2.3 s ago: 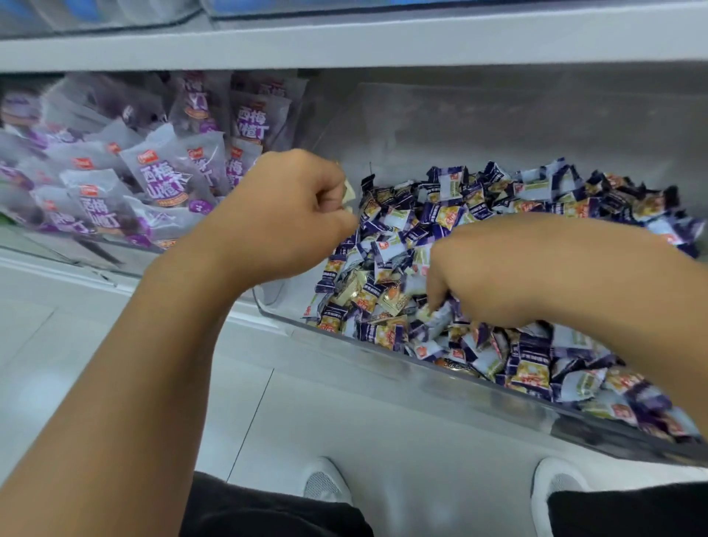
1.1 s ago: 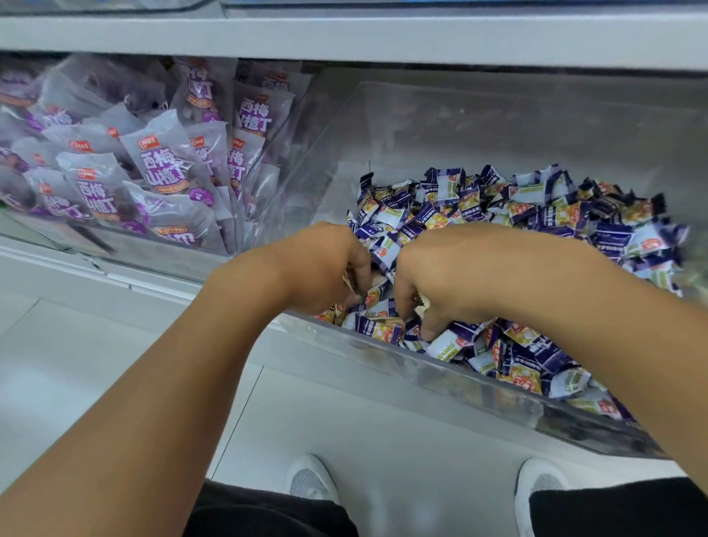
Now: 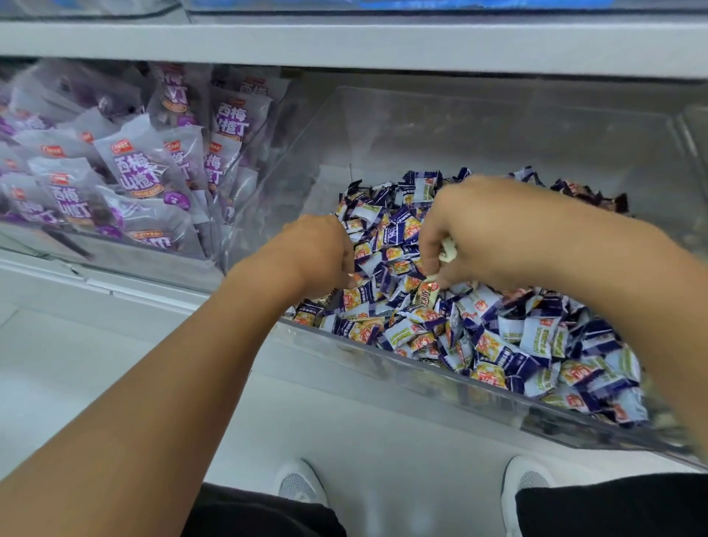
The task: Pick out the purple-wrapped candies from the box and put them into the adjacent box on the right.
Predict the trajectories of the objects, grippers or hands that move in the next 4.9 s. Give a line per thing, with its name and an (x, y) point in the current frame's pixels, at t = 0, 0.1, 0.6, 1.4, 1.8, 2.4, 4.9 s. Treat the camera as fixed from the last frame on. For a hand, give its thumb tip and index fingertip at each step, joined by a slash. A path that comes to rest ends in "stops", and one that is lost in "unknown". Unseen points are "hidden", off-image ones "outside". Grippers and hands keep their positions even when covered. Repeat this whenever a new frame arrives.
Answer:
bunch of cream-wrapped candies: hidden hidden (345, 261) (542, 210) outside outside hidden
bunch of cream-wrapped candies: (447, 250) (450, 236) (520, 235) outside outside outside hidden
left hand: (358, 278)/(349, 276) (353, 278)/(348, 282) (351, 251)/(341, 261) (530, 209)/(526, 228) outside outside (388, 221)/(349, 261)
right hand: (434, 283)/(431, 276) (433, 269)/(427, 267) (445, 260)/(428, 268) outside outside outside unknown

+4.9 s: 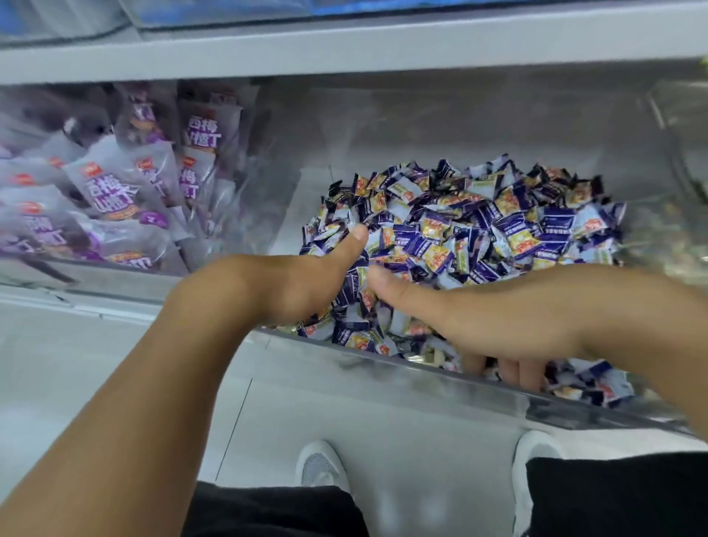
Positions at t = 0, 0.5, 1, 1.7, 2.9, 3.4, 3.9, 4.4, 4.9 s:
handful of purple-wrapped candies: (365, 310) (364, 264) (363, 219) hidden hidden hidden hidden hidden hidden
bunch of cream-wrapped candies: hidden hidden hidden (342, 217) (337, 268) (343, 259) (267, 214) (277, 219) (523, 220)
bunch of cream-wrapped candies: hidden hidden (404, 231) (420, 206) (425, 220) (427, 197) (319, 194) (336, 177) (686, 230)

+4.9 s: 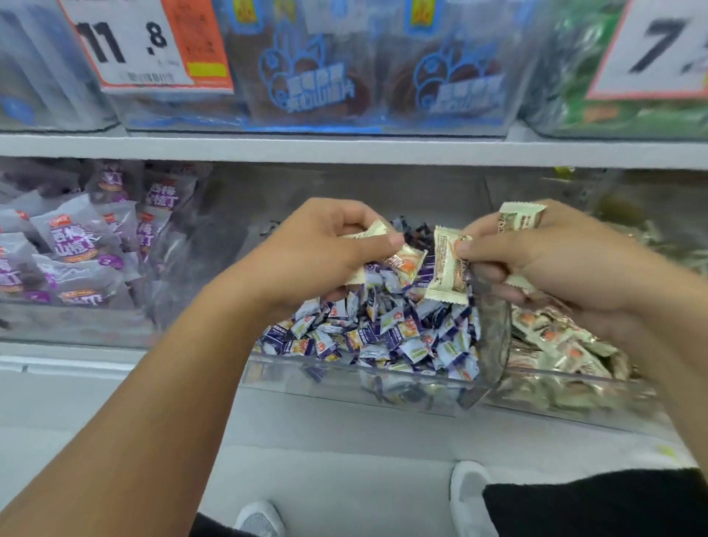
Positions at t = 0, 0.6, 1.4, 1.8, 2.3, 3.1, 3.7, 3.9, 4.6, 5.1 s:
bunch of cream-wrapped candies: (387, 252) (572, 241) hidden hidden hidden hidden hidden hidden hidden hidden
bunch of cream-wrapped candies: (470, 255) (662, 269) (618, 257) hidden hidden hidden hidden hidden hidden hidden
left hand: (400, 238)/(392, 253) (601, 229)/(613, 229) (526, 231)/(538, 211) (346, 241)/(332, 248) (245, 288)/(250, 296) (259, 317)/(252, 315) (267, 319)/(270, 292) (268, 324)/(259, 329) (301, 324)/(287, 282) (297, 318)/(282, 305)
right hand: (454, 256)/(470, 271) (645, 252)/(662, 273) (581, 254)/(569, 259) (449, 265)/(433, 266) (263, 248)/(276, 262) (262, 242)/(276, 234) (297, 319)/(278, 322) (327, 328)/(304, 320) (323, 276)/(286, 274) (343, 298)/(304, 298)

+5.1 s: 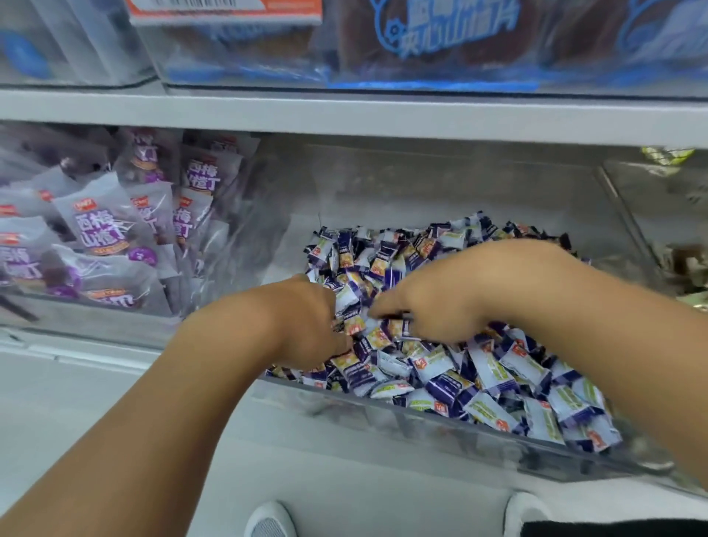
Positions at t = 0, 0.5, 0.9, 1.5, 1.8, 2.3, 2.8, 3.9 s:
bunch of cream-wrapped candies: hidden hidden hidden hidden hidden (464, 260) (416, 236) (361, 239)
left hand: (356, 335)/(333, 315) (436, 358)/(438, 342) (330, 336)/(331, 312) (415, 339)/(408, 326) (392, 300)/(365, 305) (484, 288)/(461, 283) (424, 243)/(418, 258) (383, 245)/(342, 271)
right hand: (413, 313)/(361, 308) (528, 385)/(534, 396) (523, 377)/(464, 363) (462, 242)/(414, 229) (444, 283)/(436, 245) (472, 267)/(460, 272) (556, 205)/(553, 222) (463, 229)/(458, 227)

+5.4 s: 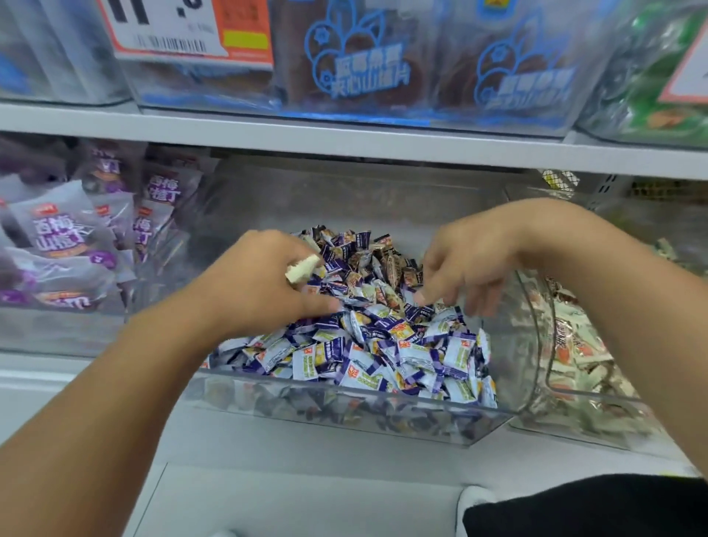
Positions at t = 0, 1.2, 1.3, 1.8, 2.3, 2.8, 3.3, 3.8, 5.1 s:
bunch of cream-wrapped candies: (303, 269) (341, 271) (350, 270) (341, 253) (301, 230) (286, 241) (428, 259) (623, 285) hidden
bunch of cream-wrapped candies: hidden (404, 265) (406, 261) (404, 260) (403, 258) (454, 264) (532, 273) (661, 289) hidden
left hand: (345, 305)/(297, 294) (358, 294)/(359, 278) (362, 293)/(361, 285) (350, 249)/(342, 257) (309, 211)/(313, 218) (314, 255)/(299, 247) (465, 293)/(451, 260) (638, 305)/(649, 252) (316, 292)/(307, 259)
right hand: (410, 305)/(441, 303) (397, 245)/(393, 250) (398, 243)/(390, 250) (420, 331)/(431, 311) (382, 256)/(385, 260) (380, 280)/(384, 279) (525, 263)/(544, 276) (646, 251)/(628, 257) (389, 253)/(359, 246)

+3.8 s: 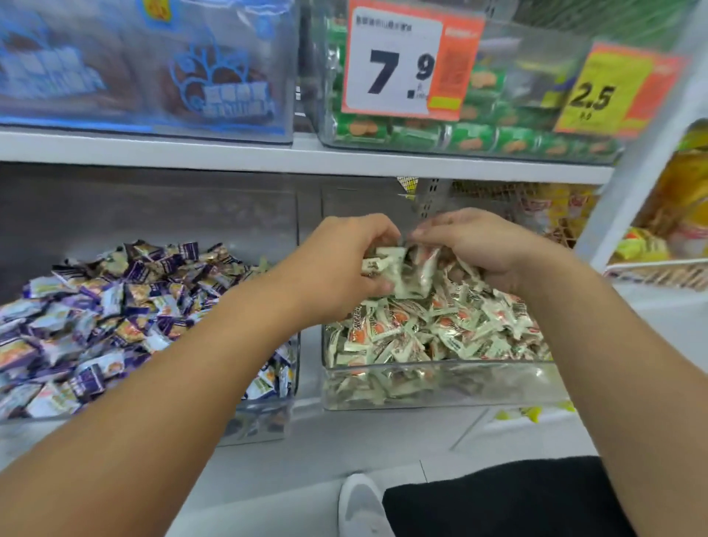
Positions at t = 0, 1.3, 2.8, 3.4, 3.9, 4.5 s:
bunch of cream-wrapped candies: hidden hidden (132, 241) (139, 262) (145, 278) (120, 250)
bunch of cream-wrapped candies: hidden hidden (257, 260) (254, 269) (256, 278) (225, 259)
left hand: (395, 284)/(401, 238) (114, 314)/(111, 278) (154, 249)/(164, 252) (170, 266)/(170, 270) (187, 302)/(178, 286) (138, 264)/(106, 264)
right hand: (412, 238)/(405, 244) (182, 262)/(155, 259) (242, 259)/(241, 257) (270, 287)/(280, 280) (264, 300)/(275, 296) (185, 254)/(203, 262)

